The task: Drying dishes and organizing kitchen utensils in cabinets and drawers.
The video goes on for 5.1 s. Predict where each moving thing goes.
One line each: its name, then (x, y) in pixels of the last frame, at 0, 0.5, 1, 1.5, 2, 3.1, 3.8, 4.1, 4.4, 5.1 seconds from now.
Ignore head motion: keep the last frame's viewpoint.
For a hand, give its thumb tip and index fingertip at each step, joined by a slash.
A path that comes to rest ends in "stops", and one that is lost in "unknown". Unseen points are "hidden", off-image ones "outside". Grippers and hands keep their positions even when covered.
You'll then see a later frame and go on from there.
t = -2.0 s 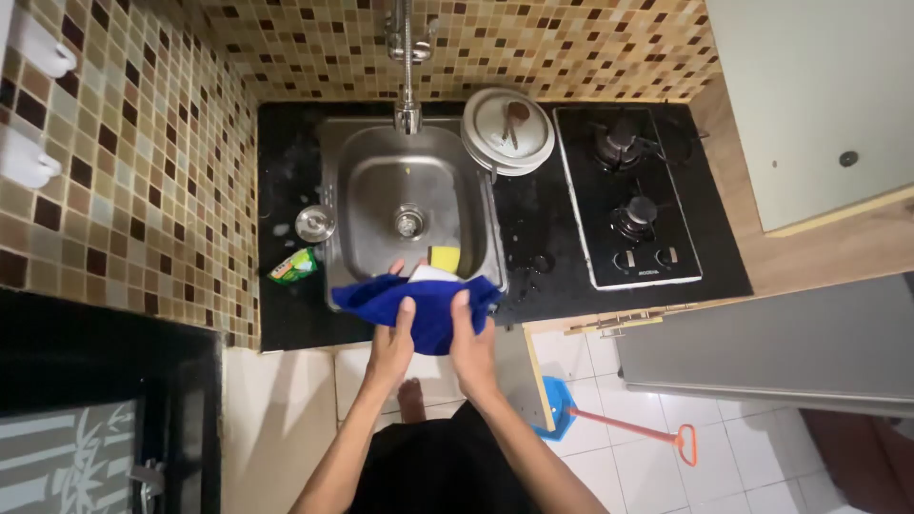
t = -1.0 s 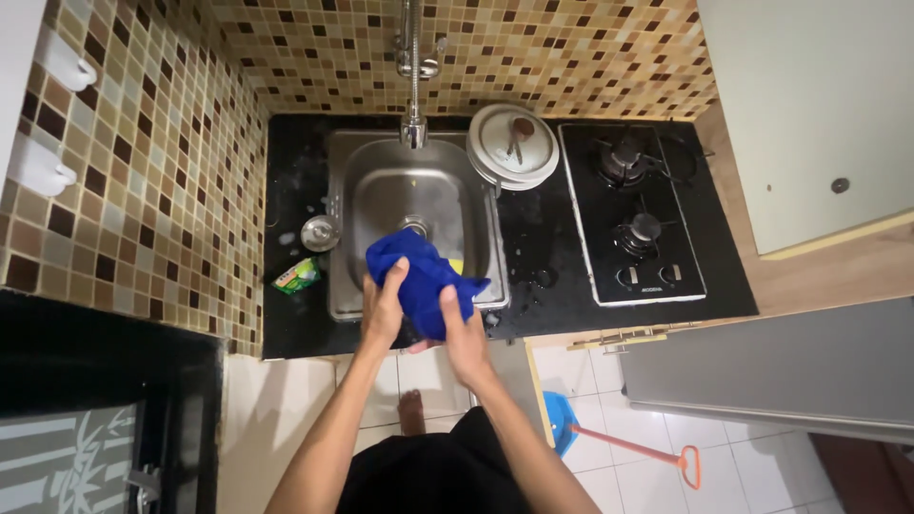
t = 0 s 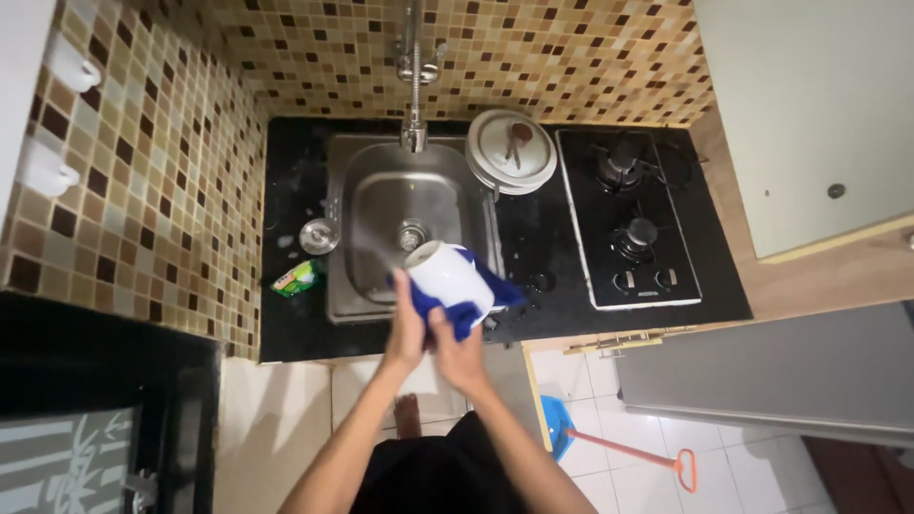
blue drying cloth: (460, 308) (490, 310) (458, 349) (494, 304) (470, 322) (529, 274) (547, 296) (545, 320) (569, 338) (551, 387)
white mug: (450, 278) (493, 270) (463, 305) (457, 324) (435, 284) (455, 283) (483, 269) (491, 268) (504, 275) (586, 329)
left hand: (402, 281)/(438, 280) (404, 248)/(418, 239) (463, 322)/(467, 281) (452, 350)/(467, 311) (438, 315)/(447, 269) (487, 291)/(459, 246) (493, 279)/(465, 249) (462, 269)/(502, 256) (477, 277)/(509, 261) (541, 308)/(562, 319)
right hand: (440, 306)/(440, 294) (479, 317)/(488, 285) (502, 293)/(481, 299) (464, 359)/(461, 342) (499, 304)/(490, 306) (488, 301)/(473, 251) (513, 333)/(509, 300) (571, 323)/(562, 300) (560, 307)/(559, 297) (623, 404)/(607, 330)

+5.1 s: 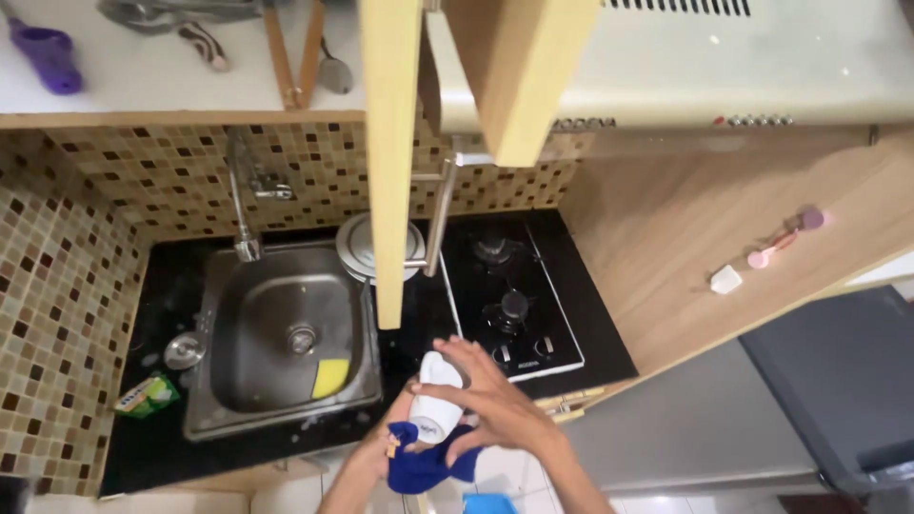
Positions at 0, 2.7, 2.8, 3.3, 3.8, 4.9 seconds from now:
blue drying cloth: (428, 464) hidden hidden hidden hidden (456, 401)
glass pot lid with brown knob: (371, 243) (371, 243) (371, 243) (371, 243) (371, 243) (378, 225)
left hand: (411, 382)/(439, 391) (367, 408)/(376, 413) unknown

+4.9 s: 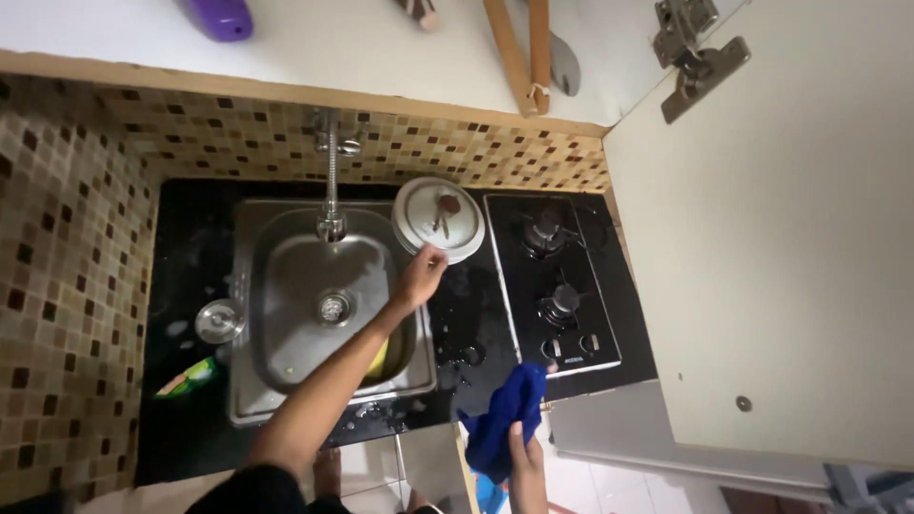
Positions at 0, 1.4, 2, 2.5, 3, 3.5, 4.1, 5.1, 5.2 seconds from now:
blue drying cloth: (506, 421) (461, 342) (378, 339) (415, 308) (375, 349) (365, 309) (407, 382) (411, 375) (426, 365)
glass pot lid with brown knob: (441, 216) (384, 294) (364, 318) (382, 329) (388, 305) (367, 367) (389, 347) (376, 340) (384, 367)
left hand: (447, 260)/(443, 255) (380, 282)/(393, 300) (354, 300)/(355, 292) (374, 310)/(399, 298) (394, 345)/(396, 343) (386, 331)/(398, 319) (375, 319)/(384, 307) (338, 320)/(377, 306) (352, 331)/(387, 320)
right hand: (518, 423)/(500, 421) (470, 379)/(461, 355) (375, 344)/(376, 332) (386, 331)/(401, 302) (397, 371)/(383, 334) (361, 377)/(356, 316) (416, 320)/(397, 326) (430, 377)/(426, 332) (435, 342)/(422, 305)

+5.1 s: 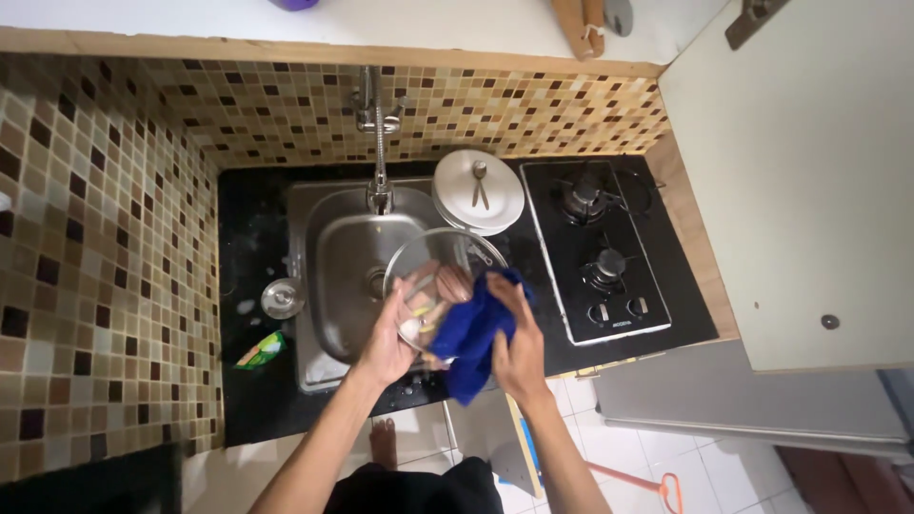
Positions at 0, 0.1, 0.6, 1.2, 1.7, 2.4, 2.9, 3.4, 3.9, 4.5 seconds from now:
blue drying cloth: (474, 328) (489, 318) (486, 287) (425, 309) (425, 330) (483, 312) (468, 313) (410, 311) (519, 343) (425, 301)
glass pot lid with brown knob: (446, 290) (455, 315) (452, 290) (446, 284) (453, 293) (444, 333) (450, 300) (415, 303) (374, 298) (397, 287)
left hand: (399, 283)/(432, 270) (411, 294)/(442, 283) (414, 295)/(439, 276) (421, 321)/(427, 311) (401, 313)/(429, 299) (407, 294)/(428, 290) (446, 303)/(437, 279) (403, 283)/(412, 280) (355, 274)/(379, 284) (378, 268)/(398, 275)
right hand: (493, 330)/(485, 288) (497, 295)/(480, 262) (490, 290)/(477, 255) (422, 312)/(422, 275) (452, 365)/(438, 334) (480, 317)/(481, 287) (481, 331)/(481, 311) (433, 332)/(445, 277) (542, 334)/(538, 316) (423, 336)/(425, 320)

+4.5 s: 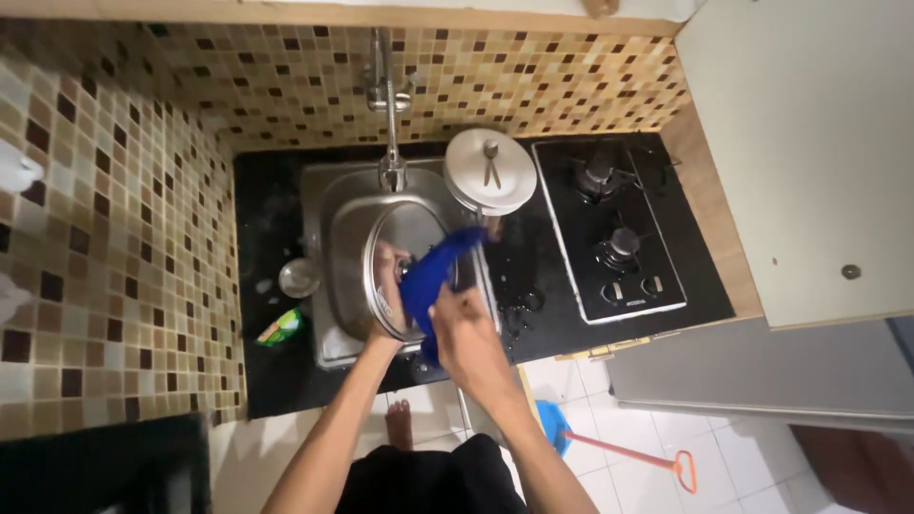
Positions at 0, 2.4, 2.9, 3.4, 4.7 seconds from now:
blue drying cloth: (433, 281) hidden (460, 290) (461, 265) (471, 265)
glass pot lid with brown knob: (406, 271) (410, 279) (438, 318) (467, 288) (423, 280)
left hand: (387, 253)/(406, 259) (415, 279)/(406, 268) (454, 321)/(439, 298) (467, 298)/(450, 282) (393, 275)/(408, 256)

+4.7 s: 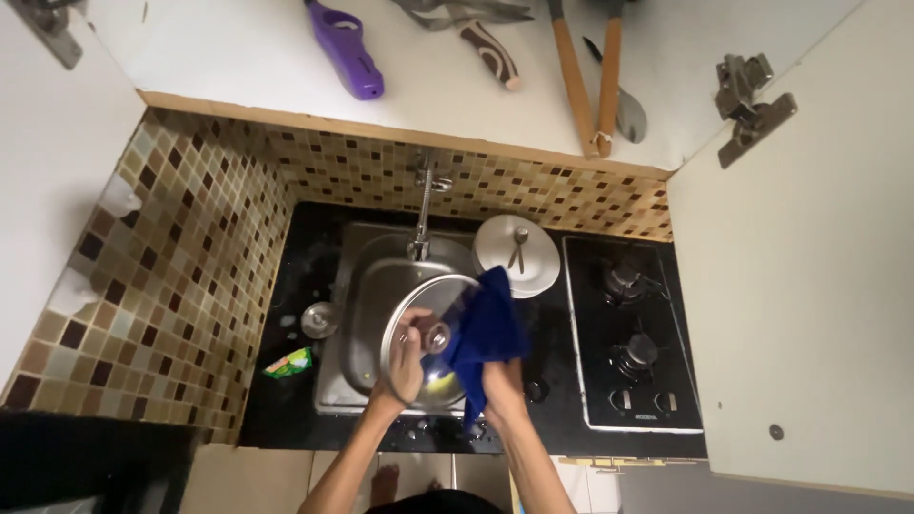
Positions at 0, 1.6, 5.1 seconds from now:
blue drying cloth: (486, 336) hidden (449, 397)
glass pot lid with brown knob: (436, 340) (442, 242) hidden
left hand: (408, 329)/(428, 313) (459, 266)/(458, 224) (607, 157)/(564, 180)

